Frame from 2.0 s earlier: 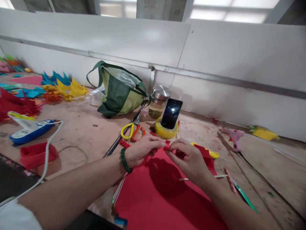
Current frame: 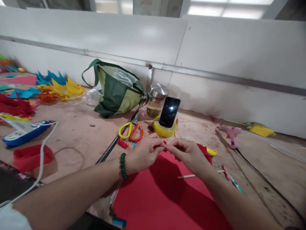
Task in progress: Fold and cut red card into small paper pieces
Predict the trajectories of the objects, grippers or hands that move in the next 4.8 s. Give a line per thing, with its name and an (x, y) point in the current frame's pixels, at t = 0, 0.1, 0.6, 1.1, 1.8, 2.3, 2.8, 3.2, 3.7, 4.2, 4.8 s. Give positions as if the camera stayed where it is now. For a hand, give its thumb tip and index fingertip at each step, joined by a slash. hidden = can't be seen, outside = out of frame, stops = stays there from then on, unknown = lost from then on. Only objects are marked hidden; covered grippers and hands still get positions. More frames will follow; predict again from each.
small folded red paper piece: (165, 146) (167, 146) (162, 144) (161, 149) (162, 149) (160, 151) (161, 152) (164, 146) (162, 148) (165, 145) (164, 148)
left hand: (164, 147)/(168, 152) (166, 147)/(168, 152) (164, 141)/(164, 146) (160, 154)/(168, 146) (159, 155)/(159, 153) (152, 152)/(159, 144) unknown
right hand: (166, 146)/(168, 152) (168, 146)/(169, 152) (167, 149)/(170, 140) (167, 155)/(166, 149) (165, 158)/(165, 150) (170, 154)/(165, 146) (163, 156)/(159, 152) (169, 149)/(166, 144) (168, 150)/(166, 146) (169, 148)/(164, 144) (167, 146)/(164, 145)

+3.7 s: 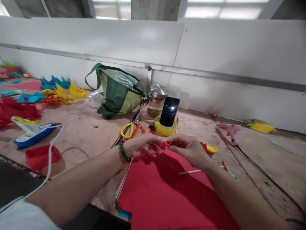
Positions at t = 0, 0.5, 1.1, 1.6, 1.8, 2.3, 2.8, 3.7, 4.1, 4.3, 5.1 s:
small folded red paper piece: (163, 145) (166, 142) (164, 145) (164, 145) (165, 145) (166, 145) (167, 145) (164, 147) (166, 155) stops
left hand: (164, 142)/(165, 145) (168, 145)/(167, 147) (166, 146)/(170, 147) (164, 146)/(170, 147) (164, 146)/(170, 146) (166, 149)/(168, 151) (163, 145)/(165, 146) (164, 148)/(168, 146) (151, 136)/(158, 134) (151, 133)/(156, 131) (164, 149)/(167, 146)
right hand: (168, 147)/(166, 143) (169, 145)/(165, 142) (168, 144)/(165, 142) (168, 144)/(165, 144) (168, 144)/(165, 144) (169, 149)/(167, 150) (170, 149)/(166, 141) (169, 149)/(166, 148) (176, 146)/(172, 142) (185, 138)/(182, 137) (185, 138)/(180, 135)

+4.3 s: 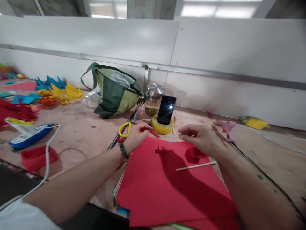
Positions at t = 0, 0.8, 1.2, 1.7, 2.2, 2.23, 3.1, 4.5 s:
pleated red paper strip: (120, 140) (120, 140) (120, 140) (120, 140) (120, 140) (120, 140) (120, 140) (126, 136)
small red paper box: (193, 155) (193, 155) (193, 155) (186, 166) (173, 172) stops
small red paper box: (199, 152) (199, 152) (199, 152) hidden hidden hidden hidden (194, 145)
large red card sheet: (172, 185) (172, 185) (172, 185) (172, 185) (177, 184) (176, 183) (177, 181) (175, 180)
left hand: (148, 131)/(153, 130) (161, 146)/(164, 144) (149, 124)/(152, 123) (153, 126)/(154, 123) (179, 204)/(184, 155) (180, 215)/(187, 158) outside/(202, 212) (125, 146)/(128, 140)
right hand: (181, 135)/(179, 134) (180, 135)/(176, 132) (214, 149)/(208, 148) (195, 173)/(191, 177) (189, 134)/(197, 136) (188, 135)/(196, 136) (174, 147)/(180, 149) (194, 139)/(192, 134)

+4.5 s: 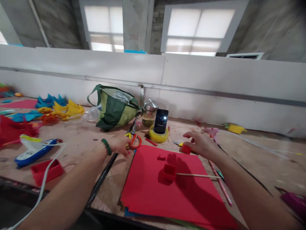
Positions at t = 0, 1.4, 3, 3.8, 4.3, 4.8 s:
pleated red paper strip: (128, 146) (175, 149) (175, 135) (176, 136) (177, 142) (176, 144)
small red paper box: (186, 149) (184, 164) stops
pink hot glue gun: (211, 133) (211, 133) (217, 133) (264, 130) (276, 135) (265, 140)
left hand: (128, 155)/(129, 149) (176, 154)/(177, 152) (178, 138)/(175, 136) (178, 139)/(177, 134) (178, 145)/(175, 140) (176, 149)/(174, 142)
right hand: (185, 144)/(183, 140) (193, 171)/(192, 165) (212, 130)/(213, 127) (246, 129)/(244, 135) (249, 136)/(256, 143) (264, 158)/(267, 150)

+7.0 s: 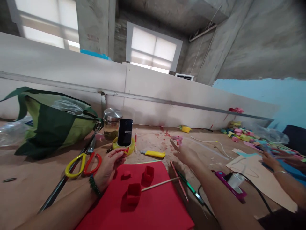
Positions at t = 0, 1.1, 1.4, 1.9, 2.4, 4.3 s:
pleated red paper strip: (122, 151) (137, 164) (138, 163) (132, 170) (130, 168) (137, 158)
small red paper box: (134, 193) (134, 193) (134, 193) (135, 189) (141, 178) (142, 150)
small red paper box: (149, 174) (149, 174) (148, 174) (148, 173) (148, 172) (149, 155)
thin wooden stick: (160, 184) (160, 184) (160, 184) (160, 184) (160, 184) (170, 165)
left hand: (126, 153)/(125, 150) (137, 165)/(138, 162) (136, 166)/(138, 162) (131, 172)/(130, 170) (131, 170)/(130, 169) unknown
right hand: (167, 150)/(167, 148) (153, 159)/(153, 162) (151, 175)/(149, 175) (147, 184)/(135, 185) (152, 171)/(146, 176) (175, 168)/(172, 169)

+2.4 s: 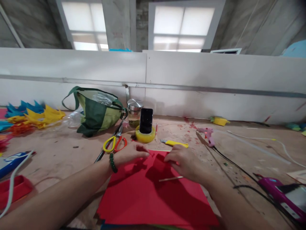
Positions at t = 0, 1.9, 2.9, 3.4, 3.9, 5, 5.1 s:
pleated red paper strip: (149, 152) (156, 144) (156, 144) (156, 144) (156, 144) hidden hidden
small red paper box: (159, 163) (163, 137) stops
small red paper box: (167, 160) (170, 144) stops
thin wooden stick: (177, 178) (193, 158) (220, 173) stops
large red card sheet: (155, 187) hidden (152, 184) (155, 196) (159, 195) (148, 183) (151, 173)
right hand: (171, 159)/(165, 162) (199, 162)/(196, 162) (209, 221)/(193, 214) outside/(183, 221) (198, 218)/(193, 218) (164, 164)/(163, 162) (170, 162)/(168, 158)

